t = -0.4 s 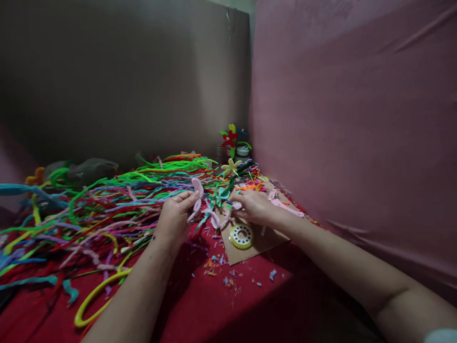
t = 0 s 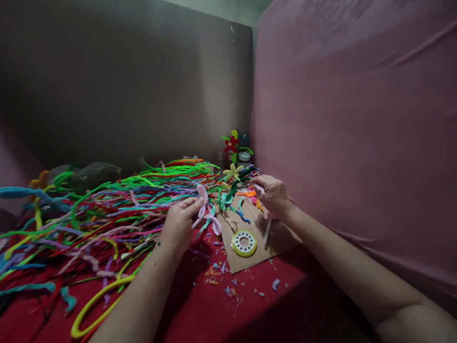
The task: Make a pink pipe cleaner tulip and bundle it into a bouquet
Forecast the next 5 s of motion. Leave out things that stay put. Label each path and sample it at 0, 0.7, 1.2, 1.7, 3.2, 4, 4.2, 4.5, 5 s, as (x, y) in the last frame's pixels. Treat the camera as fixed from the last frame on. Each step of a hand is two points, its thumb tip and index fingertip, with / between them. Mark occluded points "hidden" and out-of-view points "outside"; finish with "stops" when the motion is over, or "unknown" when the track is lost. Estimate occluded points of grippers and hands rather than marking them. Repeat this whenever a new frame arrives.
pink pipe cleaner petal: (203, 196) (208, 194) (212, 196) (216, 197) stops
pink pipe cleaner petal: (258, 189) (235, 183) (243, 185) (231, 192) (229, 199) (228, 199) (228, 199) (226, 198) (226, 197)
left hand: (209, 201)/(203, 208) (216, 202)/(210, 208) (220, 201)/(214, 209) (220, 204)/(218, 214) (222, 209)/(218, 219) (222, 210)/(219, 220) (224, 210)/(221, 220) (221, 208)/(219, 218) (221, 209)/(221, 216)
right hand: (254, 188)/(247, 186) (239, 190)/(234, 184) (240, 183)/(240, 187) (230, 192)/(233, 195) (228, 200)/(232, 203) (228, 202)/(231, 203) (228, 202)/(231, 204) (226, 203)/(227, 203) (224, 206)/(225, 209)

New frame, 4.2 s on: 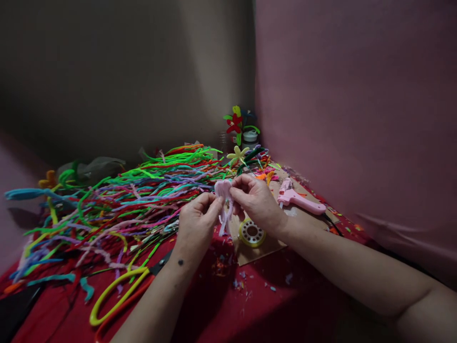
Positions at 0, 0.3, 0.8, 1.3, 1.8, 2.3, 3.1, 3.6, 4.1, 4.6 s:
pink pipe cleaner petal: (219, 191) (218, 189) (217, 188) (216, 188) (219, 191) (220, 197) (222, 202) (221, 202) (225, 202) (228, 191)
pink pipe cleaner petal: (227, 190) (225, 188) (224, 186) (222, 186) (226, 189) (226, 196) (228, 201) (226, 201) (229, 201) (231, 190)
left hand: (225, 201)/(223, 212) (221, 199)/(221, 209) (222, 200)/(222, 207) (225, 199)/(222, 204) (225, 200)/(223, 204) (220, 195)/(214, 183) (218, 200)/(216, 200) (216, 199)/(214, 198) (220, 202)/(218, 202) (214, 194)/(210, 192)
right hand: (230, 191)/(232, 193) (227, 194)/(228, 193) (225, 196)/(227, 199) (224, 194)/(225, 204) (224, 206)/(222, 207) (230, 212)/(226, 214) (231, 213)/(224, 213) (229, 207)/(230, 203) (226, 206)/(233, 201) (242, 193)/(242, 193)

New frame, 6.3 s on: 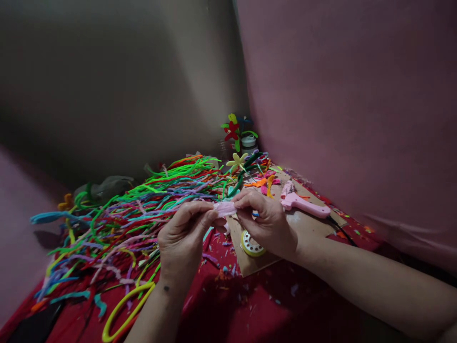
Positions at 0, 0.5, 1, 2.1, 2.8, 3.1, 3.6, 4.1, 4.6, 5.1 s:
pink pipe cleaner petal: (224, 209) (224, 206) (221, 203) (226, 212) (224, 213) (226, 214) (229, 208) (228, 210) (218, 200) (220, 198)
pink pipe cleaner petal: (227, 208) (227, 205) (227, 202) (228, 211) (226, 212) (228, 212) (234, 207) (233, 209) (224, 199) (226, 196)
left hand: (216, 214)/(213, 211) (211, 208)/(210, 209) (220, 209)/(215, 210) (223, 223)/(230, 218) (223, 222)/(224, 219) (224, 222)/(229, 219) (225, 211)/(226, 213) (233, 219)/(234, 229) (224, 212)/(228, 215) (225, 209)/(225, 209)
right hand: (239, 211)/(237, 215) (235, 211)/(237, 209) (227, 215)/(235, 208) (237, 216)/(231, 219) (235, 217)/(229, 219) (237, 219)/(231, 219) (236, 200)/(239, 202) (234, 202)/(237, 204) (224, 210)/(222, 211) (229, 206)/(227, 213)

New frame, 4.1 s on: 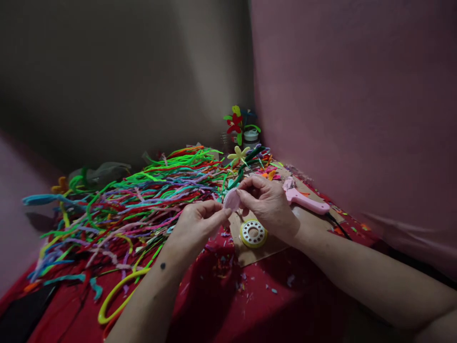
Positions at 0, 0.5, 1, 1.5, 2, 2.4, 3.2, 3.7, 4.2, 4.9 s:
pink pipe cleaner petal: (230, 200) (220, 190) (222, 188) (220, 195) (224, 198) (228, 200) (228, 197) (227, 196) (224, 199) (221, 216)
pink pipe cleaner petal: (234, 200) (226, 189) (228, 187) (225, 194) (230, 197) (232, 200) (231, 198) (230, 197) (227, 198) (225, 215)
left hand: (235, 210)/(234, 219) (226, 202)/(229, 206) (227, 199)/(226, 200) (229, 205)/(226, 207) (225, 206)/(225, 207) (219, 202)/(215, 202) (229, 208)/(219, 200) (225, 204)/(218, 198) (218, 202)/(212, 198) (215, 207)/(212, 204)
right hand: (236, 193)/(239, 195) (226, 200)/(223, 201) (230, 197)/(228, 203) (227, 202)/(226, 209) (225, 206)/(223, 213) (244, 197)/(233, 190) (245, 196)/(235, 190) (244, 196)/(234, 191) (235, 202)/(223, 189) (231, 226)/(222, 221)

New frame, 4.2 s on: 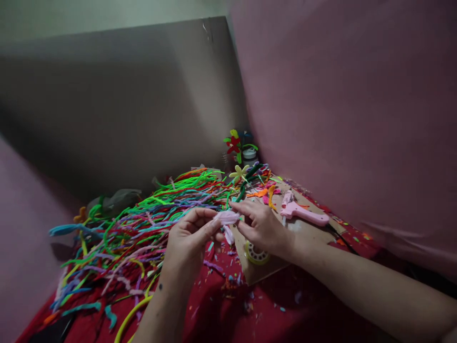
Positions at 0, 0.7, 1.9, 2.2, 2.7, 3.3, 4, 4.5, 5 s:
pink pipe cleaner petal: (227, 218) (225, 235) (226, 212) (224, 212) (223, 216) (222, 219) (222, 229) (224, 231) (224, 226)
pink pipe cleaner petal: (230, 217) (229, 233) (231, 210) (230, 211) (228, 214) (225, 218) (225, 227) (227, 229) (227, 225)
left hand: (222, 223)/(216, 218) (220, 227)/(216, 225) (231, 225)/(225, 223) (231, 227)/(224, 225) (233, 230)/(227, 224) (218, 219)/(218, 216) (215, 219)/(216, 218) (217, 221)/(218, 220) (218, 217)/(217, 219)
right hand: (238, 221)/(226, 209) (235, 244)/(227, 240) (234, 222)/(234, 231) (232, 223)/(235, 233) (231, 226)/(237, 239) (232, 228)/(239, 237) (233, 237)/(240, 243) (233, 232)/(235, 239) (228, 238)/(233, 230)

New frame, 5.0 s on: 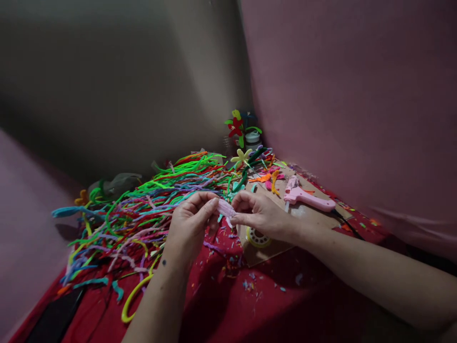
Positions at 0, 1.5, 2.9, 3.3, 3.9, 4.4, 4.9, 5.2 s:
pink pipe cleaner petal: (226, 210) (245, 161) (217, 207) (214, 211) (219, 209) (227, 236) (220, 244) (225, 219)
pink pipe cleaner petal: (228, 208) (248, 160) (221, 204) (218, 209) (224, 207) (232, 236) (225, 244) (230, 220)
left hand: (220, 200)/(218, 202) (229, 210)/(231, 211) (223, 216)/(226, 212) (220, 216)/(222, 217) (222, 220)/(223, 220) (218, 233)/(222, 237) (215, 248)/(218, 231) (215, 228)/(209, 221)
right hand: (229, 221)/(235, 213) (247, 170)/(252, 170) (226, 214)/(230, 210) (223, 219)/(226, 217) (225, 219)/(220, 218) (229, 229)/(218, 233) (232, 230)/(219, 228) (234, 212)/(227, 212)

